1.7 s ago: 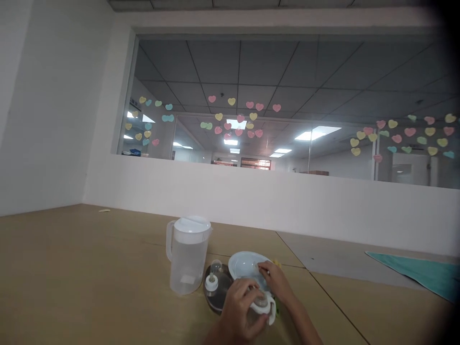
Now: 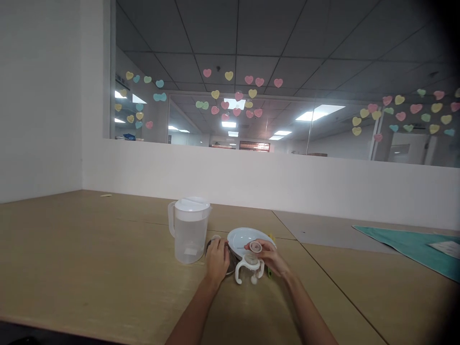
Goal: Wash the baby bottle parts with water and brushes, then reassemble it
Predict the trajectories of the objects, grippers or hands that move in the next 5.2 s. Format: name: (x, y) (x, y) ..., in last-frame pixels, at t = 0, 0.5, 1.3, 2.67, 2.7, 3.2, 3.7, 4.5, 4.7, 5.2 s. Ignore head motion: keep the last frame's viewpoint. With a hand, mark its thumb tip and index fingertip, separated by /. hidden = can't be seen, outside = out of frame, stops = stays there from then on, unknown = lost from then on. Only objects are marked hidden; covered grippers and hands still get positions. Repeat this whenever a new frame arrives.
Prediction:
white collar with nipple: (213, 250) (213, 248) (252, 241) (258, 234) (254, 236) (249, 249) (250, 255) stops
left hand: (225, 248)/(230, 244) (216, 255)/(220, 246) (250, 242)/(260, 229) (245, 255)/(243, 239) (248, 262)/(246, 243) (253, 273)/(249, 254) (254, 272)/(248, 247) (254, 274)/(248, 248) (254, 274)/(249, 247) (254, 273)/(249, 252)
right hand: (256, 254)/(250, 248) (261, 258)/(251, 250) (247, 245)/(244, 228) (251, 235)/(254, 227) (248, 238)/(251, 230) (245, 252)/(247, 243) (254, 254)/(250, 250) (260, 252)/(254, 241) (260, 250)/(253, 245) (260, 248)/(252, 248)

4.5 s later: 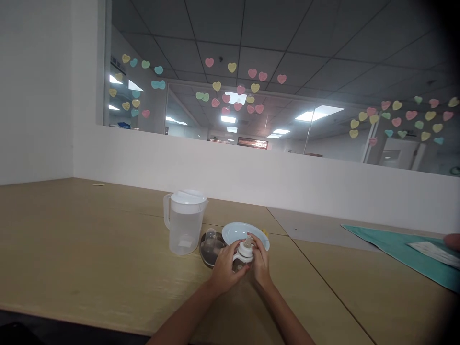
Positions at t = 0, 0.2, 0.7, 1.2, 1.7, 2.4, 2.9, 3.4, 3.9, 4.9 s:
clear dome bottle cap: (211, 236) (211, 236) (211, 236) (211, 236) (211, 236) (211, 236) (211, 230) (230, 221) (246, 239) (247, 242)
left hand: (246, 267)/(242, 241) (246, 266)/(243, 241) (246, 266)/(243, 246) (245, 264)/(241, 243) (245, 265)/(243, 244) (243, 266)/(238, 240) (214, 235)/(220, 228) (234, 224)/(229, 213) (245, 251)/(249, 236) (244, 251)/(243, 236)
right hand: (253, 246)/(248, 235) (254, 244)/(246, 239) (254, 242)/(246, 242) (254, 254)/(250, 251) (252, 250)/(252, 239) (241, 249)/(248, 247) (239, 251)/(246, 246) (238, 251)/(246, 246) (242, 251)/(249, 235) (240, 250)/(250, 235)

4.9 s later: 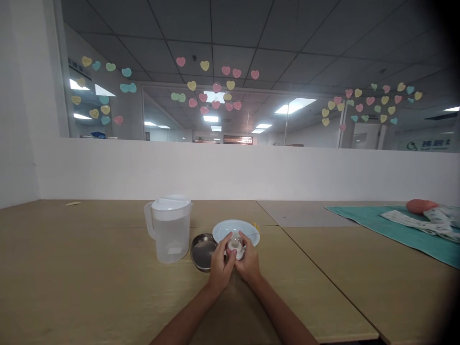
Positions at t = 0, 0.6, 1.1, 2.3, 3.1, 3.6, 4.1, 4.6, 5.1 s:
clear dome bottle cap: (235, 241) (235, 240) (236, 240) (241, 244) (254, 234) (247, 239) hidden hidden hidden
left hand: (234, 250)/(232, 234) (233, 250)/(232, 236) (234, 253)/(232, 236) (240, 265)/(236, 242) stops
right hand: (230, 250)/(239, 232) (232, 250)/(239, 233) (231, 251)/(240, 233) (240, 249)/(245, 232) (255, 238)/(253, 225) (252, 243)/(245, 234) (251, 237)/(247, 233) (235, 249)/(237, 244) (248, 242)/(245, 235)

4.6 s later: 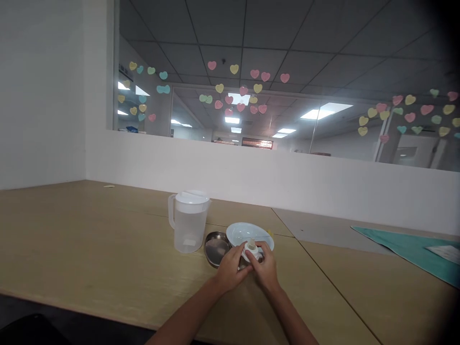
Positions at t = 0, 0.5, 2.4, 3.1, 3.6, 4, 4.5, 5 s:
white collar with nipple: (251, 247) (252, 251) (249, 247) (251, 246) (270, 244) (286, 243) (285, 242) (270, 241)
right hand: (248, 251)/(251, 247) (262, 246)/(259, 239) (251, 250)/(252, 239) (250, 252)/(253, 238) unknown

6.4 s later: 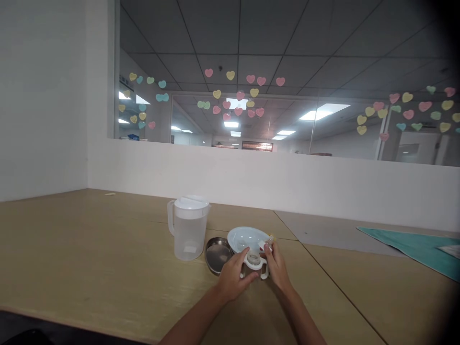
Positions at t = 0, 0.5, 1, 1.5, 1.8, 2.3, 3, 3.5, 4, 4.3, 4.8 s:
translucent pitcher with white lid: (190, 228) (190, 228) (190, 228) (190, 228) (190, 228) (190, 228) (195, 221) (205, 218) (207, 220) (211, 217) (216, 229)
left hand: (257, 275)/(250, 248) (257, 275)/(250, 248) (257, 275)/(250, 248) (257, 276)/(251, 249) (255, 277)/(248, 246) (163, 217)/(155, 213) (194, 192)/(192, 196) (223, 193)/(219, 195) (225, 195)/(222, 198) (221, 190)/(221, 193) (230, 201)/(232, 201)
right hand: (266, 245)/(264, 246) (266, 245)/(269, 240) (268, 246)/(274, 243) (269, 249)/(270, 242) (272, 255)/(262, 244) (262, 249)/(264, 245) (271, 246)/(265, 251) (262, 253)/(262, 263) (261, 253)/(261, 265) (261, 254)/(256, 255) (248, 261)/(246, 251)

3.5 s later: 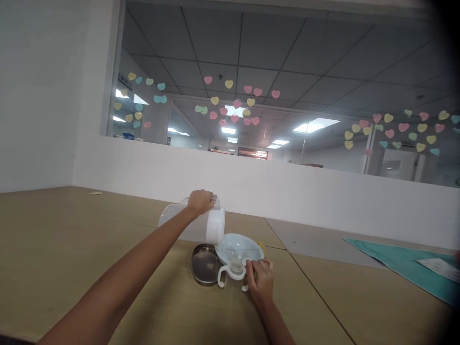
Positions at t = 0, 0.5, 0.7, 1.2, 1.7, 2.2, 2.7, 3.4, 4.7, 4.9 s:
translucent pitcher with white lid: (193, 224) (195, 226) (199, 223) (203, 236) (205, 236) (168, 237) (171, 239) (176, 239) stops
clear baby bottle with white handles: (235, 276) (235, 276) (235, 276) (233, 277) (234, 277) (236, 273) (236, 274) (244, 277) stops
left hand: (213, 199)/(209, 201) (215, 201)/(212, 204) (212, 196)/(211, 198) (219, 207)/(221, 208) (219, 208)/(223, 206) (154, 208)/(155, 212) (152, 214)/(152, 217) (167, 260)/(167, 258) (236, 257)/(233, 257) (238, 261)/(235, 252)
right hand: (249, 263)/(248, 274) (248, 263)/(248, 275) (247, 264)/(243, 265) (234, 271)/(233, 260) (235, 270)/(233, 261) (234, 267)/(232, 259) (235, 268)/(232, 260) (265, 255)/(263, 248) (257, 272)/(258, 269) (256, 275)/(259, 269)

